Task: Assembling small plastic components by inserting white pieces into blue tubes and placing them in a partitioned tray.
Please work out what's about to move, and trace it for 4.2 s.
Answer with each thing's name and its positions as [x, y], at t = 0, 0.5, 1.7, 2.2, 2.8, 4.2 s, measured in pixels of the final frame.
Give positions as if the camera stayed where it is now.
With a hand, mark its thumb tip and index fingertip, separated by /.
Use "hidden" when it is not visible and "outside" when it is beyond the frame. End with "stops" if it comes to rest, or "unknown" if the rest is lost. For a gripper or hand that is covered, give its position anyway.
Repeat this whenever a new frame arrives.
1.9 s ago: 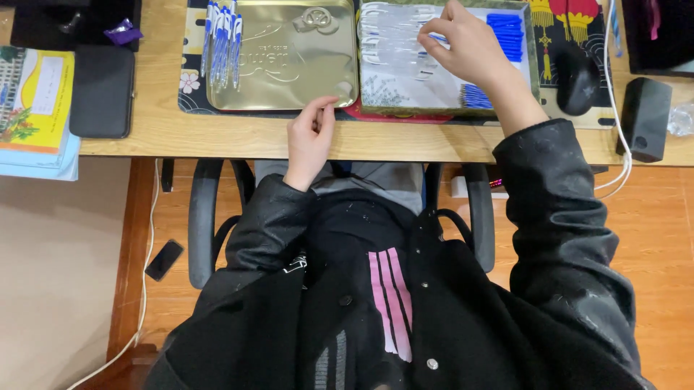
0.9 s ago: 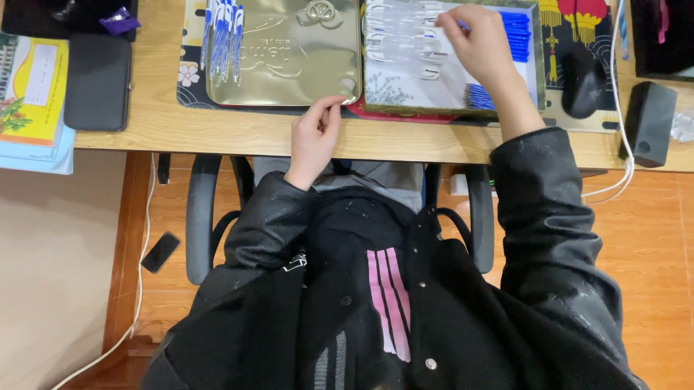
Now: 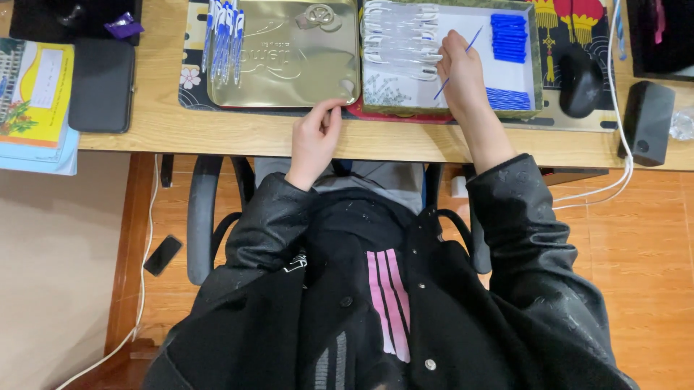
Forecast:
thin blue ink refill: [459, 63] [453, 61] [466, 45] [494, 90] [454, 132] [418, 148]
clear pen barrel with white clip: hidden hidden hidden hidden [396, 133] [371, 160]
blue plastic pen plunger: hidden hidden hidden hidden [430, 113] [376, 132]
thin blue ink refill: hidden hidden hidden hidden [385, 139] [367, 178]
left hand: [338, 112]/[346, 103] [338, 113]/[347, 104] [314, 97]/[322, 89] [238, 64]/[237, 68] [364, 150]/[376, 131] [374, 153]/[376, 137]
right hand: [448, 37]/[458, 53] [443, 33]/[447, 44] [465, 9]/[466, 6] [504, 51]/[476, 39] [425, 119]/[416, 102] [413, 133]/[394, 148]

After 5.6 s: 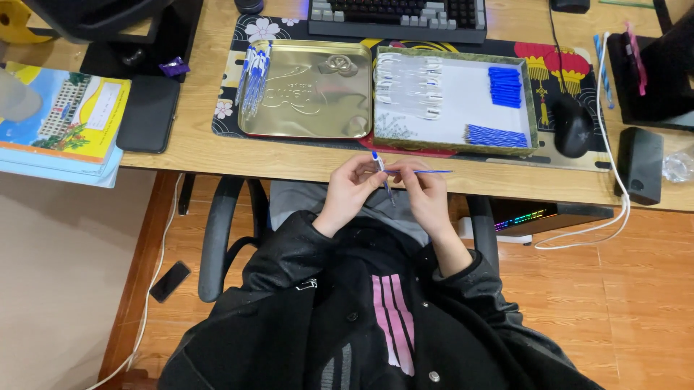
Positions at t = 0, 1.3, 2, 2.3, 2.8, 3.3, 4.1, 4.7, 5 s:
thin blue ink refill: [419, 171] [482, 162] [434, 164] [544, 70] [501, 108] [518, 74] [426, 161] [445, 116] [456, 106]
clear pen barrel with white clip: [384, 180] [389, 181] [382, 184] [359, 152] [347, 140] [347, 137] [394, 163] [419, 103] [466, 76]
blue plastic pen plunger: [375, 157] [433, 169] [403, 179] [514, 78] [515, 103] [510, 101] [506, 100] hidden hidden
thin blue ink refill: [388, 192] hidden hidden hidden hidden hidden [405, 166] [387, 152] [380, 137]
left hand: [386, 174]/[381, 157] [393, 185]/[399, 175] [398, 187]/[399, 184] [363, 151]/[375, 163] [350, 139]/[364, 155] [351, 135]/[365, 147] [361, 150]/[365, 141] [381, 164]/[386, 154] [369, 155]/[374, 146]
right hand: [405, 165]/[391, 168] [446, 159]/[442, 156] [403, 170]/[402, 163] [506, 83]/[506, 82] [511, 110]/[506, 104] [520, 88]/[525, 81] [396, 173]/[390, 150] [403, 117]/[403, 115] [433, 100]/[425, 96]

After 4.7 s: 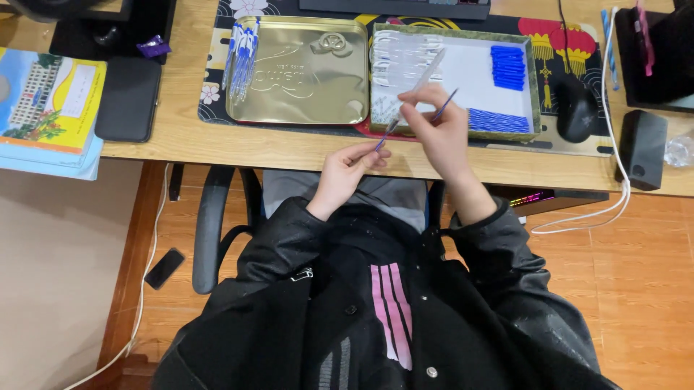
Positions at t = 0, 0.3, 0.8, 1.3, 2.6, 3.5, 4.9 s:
thin blue ink refill: [446, 104] [457, 94] [432, 97] [415, 103] [580, 64] [472, 45] [454, 57]
clear pen barrel with white clip: [418, 89] [470, 60] [427, 91] [417, 89] [545, 55] [439, 43] [408, 57]
thin blue ink refill: [383, 141] [375, 124] [361, 124] [364, 120] [501, 114] hidden hidden
left hand: [377, 153]/[382, 142] [365, 144]/[369, 134] [349, 140]/[356, 129] [351, 138]/[358, 129] [479, 111]/[478, 123] [419, 49]/[414, 54] [278, 66]/[273, 50]
right hand: [400, 105]/[400, 102] [433, 87]/[424, 83] [419, 105]/[417, 103] [406, 122]/[414, 118] [551, 70]/[553, 67] [450, 46]/[454, 40] [447, 50]/[440, 51]

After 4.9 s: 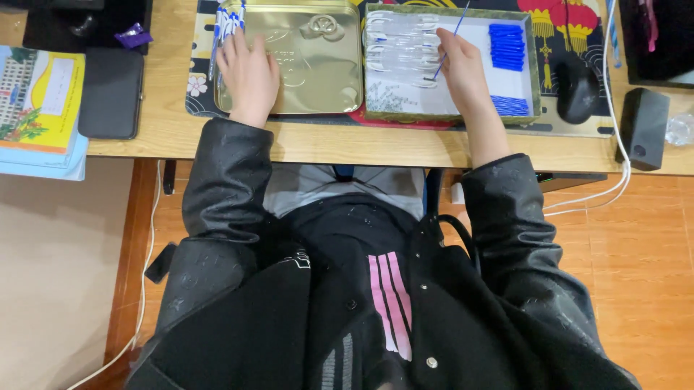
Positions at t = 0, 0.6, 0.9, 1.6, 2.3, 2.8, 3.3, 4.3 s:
thin blue ink refill: [451, 41] [476, 35] [488, 46] [504, 74] [424, 138] [418, 157] [414, 155] [407, 143]
clear pen barrel with white clip: hidden [245, 27] [244, 25] [269, 26] [375, 134] [373, 148] stops
blue plastic pen plunger: hidden [247, 13] [245, 9] [280, 6] [387, 109] [375, 109] [363, 114] [370, 129]
left hand: [266, 55]/[260, 38] [249, 53]/[251, 46] [237, 53]/[237, 45] [254, 63]/[264, 40] [374, 145]/[374, 131] [367, 138]/[374, 131] [370, 140]/[374, 130] [383, 152]/[374, 133]
right hand: [444, 34]/[436, 34] [469, 30]/[465, 19] [484, 44]/[472, 24] [499, 69]/[471, 64] [401, 141]/[390, 142] [394, 149]/[387, 142] [393, 147]/[384, 140] [384, 146]/[377, 140]

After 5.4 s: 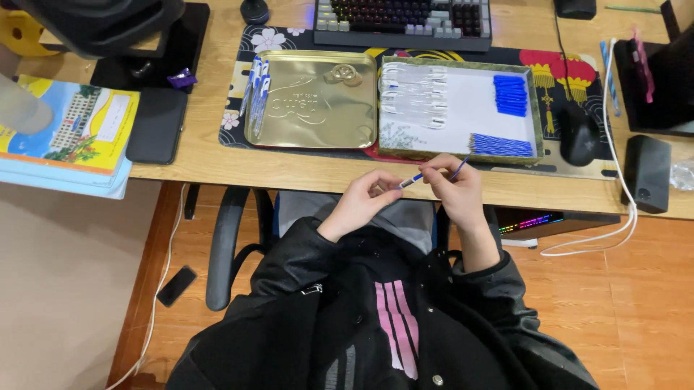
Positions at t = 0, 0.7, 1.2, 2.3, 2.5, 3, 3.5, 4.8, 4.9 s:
thin blue ink refill: [459, 168] [435, 169] [440, 177] [451, 144] [534, 65] [553, 70] [606, 126] [338, 115] [338, 114]
clear pen barrel with white clip: [397, 187] [379, 181] [386, 193] [364, 166] [357, 153] [357, 165] [353, 188] [341, 177] [341, 179]
blue plastic pen plunger: [416, 178] [408, 178] [411, 190] [432, 147] [527, 83] [516, 78] hidden hidden hidden
black computer mouse: [578, 136] [578, 136] [578, 136] [578, 136] [578, 136] [578, 136] [578, 136] [560, 120] [559, 115]
left hand: [400, 193]/[400, 179] [396, 189]/[397, 185] [399, 199]/[399, 196] [378, 164]/[386, 161] [363, 153]/[379, 162] [360, 149]/[357, 183] [359, 157]/[372, 164] [334, 127]/[344, 142] [336, 129]/[345, 144]
right hand: [425, 167]/[424, 164] [411, 179]/[406, 171] [408, 184]/[402, 180] [446, 149]/[439, 143] [517, 87]/[519, 85] [537, 75]/[540, 67] [601, 116]/[578, 113] [553, 130]/[573, 110] [553, 128]/[573, 108]

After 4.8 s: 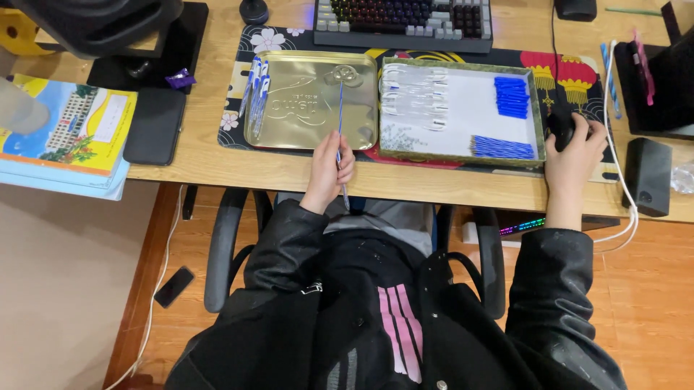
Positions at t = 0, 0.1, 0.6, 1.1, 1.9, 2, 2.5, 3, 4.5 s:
thin blue ink refill: [340, 119] [340, 118] [343, 117] [346, 117] [351, 117] [351, 117] [371, 136] [453, 190] [439, 169]
clear pen barrel with white clip: [343, 182] [342, 184] [345, 183] [345, 183] [347, 183] [347, 185] [362, 206] [367, 197] [427, 159]
black computer mouse: [562, 126] [561, 121] [570, 122] [573, 124] [573, 124] [574, 125] [575, 138] stops
left hand: [336, 132]/[346, 147] [338, 133]/[347, 149] [340, 132]/[349, 147] [342, 133]/[350, 149] [346, 133]/[352, 149] [345, 133]/[352, 149] [365, 155]/[373, 169] [372, 179]/[391, 198] [399, 185]/[400, 178]
right hand: [555, 135]/[575, 116] [555, 133]/[575, 114] [564, 131]/[585, 113] [565, 131]/[586, 113] [564, 132]/[586, 113] [562, 133]/[586, 114] [484, 161]/[475, 153] [438, 184]/[423, 183] [422, 159]/[410, 163]

